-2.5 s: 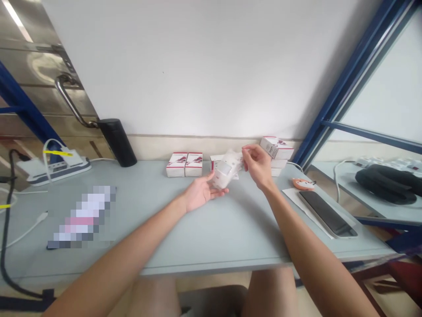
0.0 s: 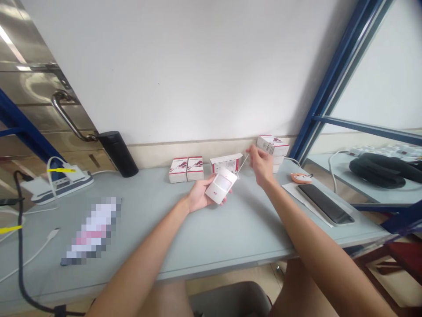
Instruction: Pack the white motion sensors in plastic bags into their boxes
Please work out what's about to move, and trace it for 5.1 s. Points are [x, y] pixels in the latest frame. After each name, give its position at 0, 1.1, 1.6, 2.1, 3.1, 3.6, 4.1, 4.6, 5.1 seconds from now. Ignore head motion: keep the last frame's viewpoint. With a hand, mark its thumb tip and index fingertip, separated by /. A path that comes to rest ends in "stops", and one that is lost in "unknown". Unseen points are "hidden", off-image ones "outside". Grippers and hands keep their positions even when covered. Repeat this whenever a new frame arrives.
white motion sensor: [221, 186] [220, 191] [214, 187] [213, 180] [226, 182] [222, 178] [220, 177] stops
left hand: [217, 177]/[226, 176] [214, 184]/[222, 183] [208, 181]/[214, 176] [206, 177]/[215, 174] [224, 189]/[225, 180] [221, 187]/[220, 176] [220, 187]/[221, 176] [218, 185]/[219, 175] [215, 182]/[216, 174]
right hand: [252, 143]/[246, 153] [295, 132]/[281, 142] [247, 149]/[239, 158] [229, 164]/[226, 166] [244, 156]/[243, 157] [241, 165]/[247, 164] [245, 164]/[244, 157] [239, 154]/[235, 159] [231, 169]/[235, 161]

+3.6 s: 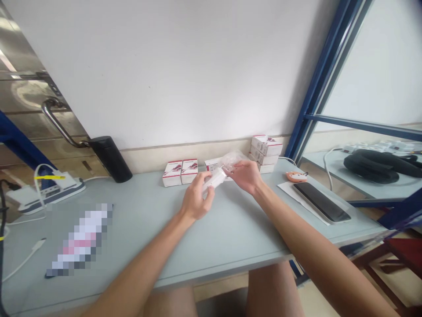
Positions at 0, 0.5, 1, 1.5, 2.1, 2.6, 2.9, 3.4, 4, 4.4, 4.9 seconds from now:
white motion sensor: [215, 180] [214, 179] [212, 179] [211, 178] [208, 177] [209, 184] [206, 181] [206, 180] [208, 180] [203, 177] [210, 176]
clear plastic bag: [230, 161] [233, 158] [232, 159] [228, 160] [222, 162] [217, 156] [216, 158] [212, 159] [213, 159] [208, 164] [210, 172]
left hand: [214, 188]/[214, 177] [214, 188]/[214, 177] [212, 187]/[213, 177] [209, 184]/[210, 175] [204, 180]/[207, 170] [207, 181]/[212, 170] [202, 178]/[208, 168] [202, 177]/[209, 168] [206, 175]/[205, 169] [198, 169]/[198, 170] [209, 177]/[208, 172]
right hand: [234, 166]/[240, 164] [238, 164]/[237, 158] [232, 154]/[229, 159] [225, 169]/[228, 161] [227, 160]/[229, 156] [218, 167]/[218, 159] [218, 172]/[218, 161] [218, 169]/[217, 166] [218, 168]/[215, 169] [210, 174]/[210, 176] [212, 173]/[213, 172]

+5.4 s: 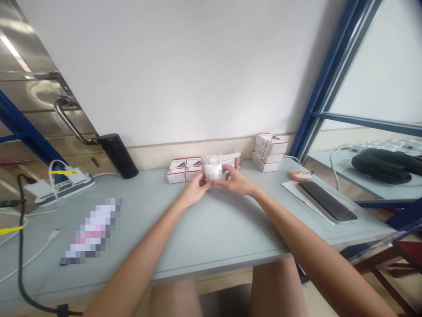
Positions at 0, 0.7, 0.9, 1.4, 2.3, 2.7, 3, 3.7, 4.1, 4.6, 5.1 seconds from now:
white motion sensor: [213, 172] [210, 174] [199, 169] [203, 169] [208, 168] [210, 176] [210, 175] [200, 176] [212, 169] [253, 145] [226, 156]
clear plastic bag: [213, 167] [210, 171] [197, 167] [201, 168] [208, 168] [210, 176] [210, 175] [200, 176] [212, 169] [253, 145] [227, 153]
white and red cardboard box: [229, 162] [229, 162] [229, 162] [229, 162] [229, 162] [229, 162] [229, 162] [229, 162] [229, 162] [228, 154] [210, 176]
left hand: [216, 182]/[214, 177] [216, 180]/[211, 171] [195, 162]/[196, 162] [197, 165]/[199, 163] [213, 177]/[198, 155] [209, 170]/[208, 173] [203, 167]/[213, 165] [194, 160]/[203, 172] [206, 153]/[211, 164] [220, 156]/[220, 150] [205, 172]/[208, 166]
right hand: [215, 182]/[217, 174] [214, 190]/[211, 178] [216, 179]/[215, 180] [219, 178]/[219, 166] [221, 172]/[224, 169] [223, 167]/[225, 170] [223, 165]/[225, 170] [206, 185]/[211, 167] [207, 187]/[209, 158] [244, 149]/[260, 137] [222, 169]/[230, 150]

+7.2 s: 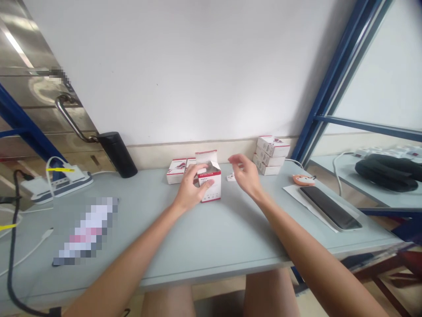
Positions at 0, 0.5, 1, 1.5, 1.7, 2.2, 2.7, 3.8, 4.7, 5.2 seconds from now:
white and red cardboard box: [210, 182] [209, 182] [213, 181] [212, 183] [212, 183] [210, 173] [206, 171] [207, 188] [203, 177] [201, 168]
small white mounting bracket: [231, 178] [233, 169] [210, 174] hidden hidden hidden hidden hidden hidden hidden
small clear packet of screws: hidden hidden hidden [233, 174] [235, 172] [219, 165] hidden hidden hidden hidden
left hand: [213, 180]/[209, 168] [214, 181]/[197, 168] [219, 186]/[203, 172] [213, 183]/[213, 172] [213, 182]/[214, 173] [214, 182]/[216, 173] [211, 179]/[210, 169] [203, 170]/[206, 162] [193, 165]/[193, 167] [171, 169]/[172, 164]
right hand: [234, 163]/[227, 162] [232, 167]/[228, 163] [218, 172]/[213, 174] [238, 160]/[229, 154] [235, 174]/[233, 169] [234, 164]/[225, 160] [224, 177]/[207, 167] [218, 169]/[216, 155] [209, 188]/[211, 161] [206, 177]/[199, 164]

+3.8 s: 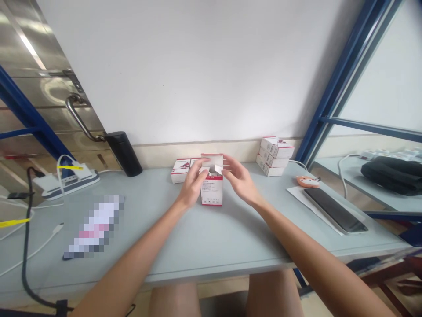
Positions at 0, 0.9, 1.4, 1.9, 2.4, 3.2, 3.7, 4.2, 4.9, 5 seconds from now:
white and red cardboard box: [212, 187] [208, 176] [208, 167] [179, 159] stops
white and red cardboard box: [277, 147] [277, 147] [277, 147] [277, 147] [273, 145] [199, 171] [213, 178] [215, 177] [208, 179] [206, 177]
left hand: [207, 169]/[210, 162] [197, 164]/[196, 166] [175, 168]/[175, 163] unknown
right hand: [222, 168]/[220, 155] [212, 187]/[215, 161] [210, 177]/[203, 163] [179, 171]/[168, 163] [263, 147]/[268, 137] [216, 168]/[213, 165] [222, 162]/[224, 170] [230, 157]/[224, 166] [220, 169]/[214, 168] [218, 172]/[211, 170]

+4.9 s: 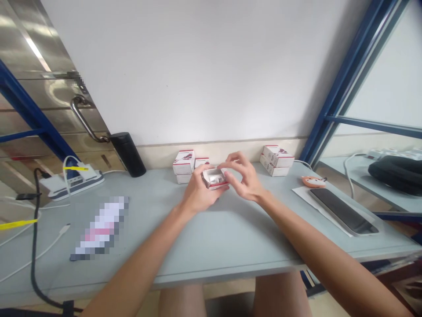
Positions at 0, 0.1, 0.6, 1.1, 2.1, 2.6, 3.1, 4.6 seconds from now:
white and red cardboard box: [215, 180] [213, 178] [214, 179] [216, 179] [212, 174] [215, 177] [222, 179] [239, 162]
small white mounting bracket: [214, 178] [213, 177] [213, 179] [234, 176] [234, 179] [234, 179] hidden hidden
white motion sensor in plastic bag: hidden hidden hidden [215, 178] [212, 171] [218, 175] [225, 175] [257, 159]
left hand: [227, 187]/[212, 168] [225, 185]/[208, 167] [219, 183]/[216, 173] [218, 185]/[217, 174] [215, 177]/[214, 167] [218, 182]/[222, 171] [219, 186]/[231, 179] [239, 170]/[245, 159]
right hand: [227, 170]/[220, 169] [224, 173]/[217, 171] [219, 177]/[215, 174] [237, 173]/[233, 174] [235, 163]/[234, 162] [240, 159]/[238, 160] [224, 171]/[223, 174] [280, 146]/[277, 147]

